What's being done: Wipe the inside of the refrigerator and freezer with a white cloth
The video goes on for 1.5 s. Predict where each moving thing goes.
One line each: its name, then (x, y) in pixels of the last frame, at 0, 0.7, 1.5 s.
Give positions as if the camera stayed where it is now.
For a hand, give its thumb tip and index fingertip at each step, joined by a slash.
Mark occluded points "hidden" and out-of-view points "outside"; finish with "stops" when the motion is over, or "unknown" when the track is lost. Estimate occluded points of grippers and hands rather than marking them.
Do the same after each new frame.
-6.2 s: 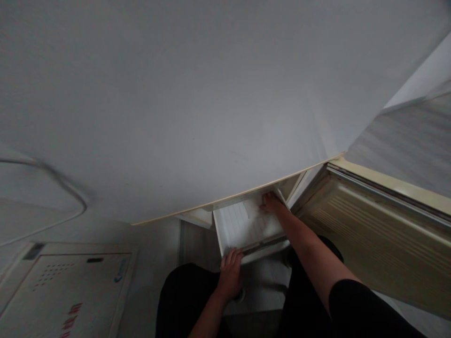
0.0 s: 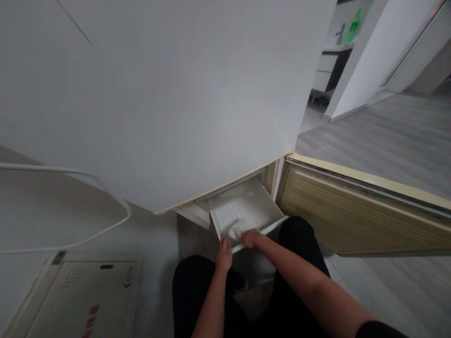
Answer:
white cloth: (236, 232) (261, 225) (231, 245)
left hand: (228, 241)/(228, 236) (235, 249)/(228, 237) (225, 248)/(215, 239)
right hand: (235, 246)/(238, 247) (266, 237)/(262, 228) (222, 281)/(219, 259)

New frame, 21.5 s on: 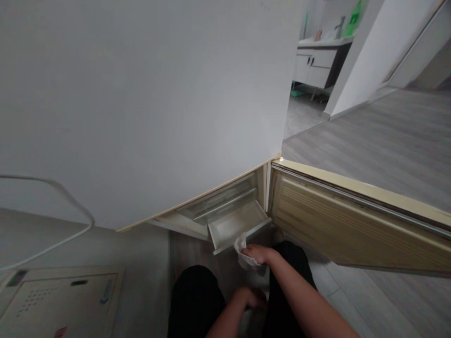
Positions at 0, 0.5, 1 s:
white cloth: (245, 252) (256, 279) (253, 251)
right hand: (246, 263)/(244, 262) (263, 257)/(258, 268) (255, 238)/(245, 242)

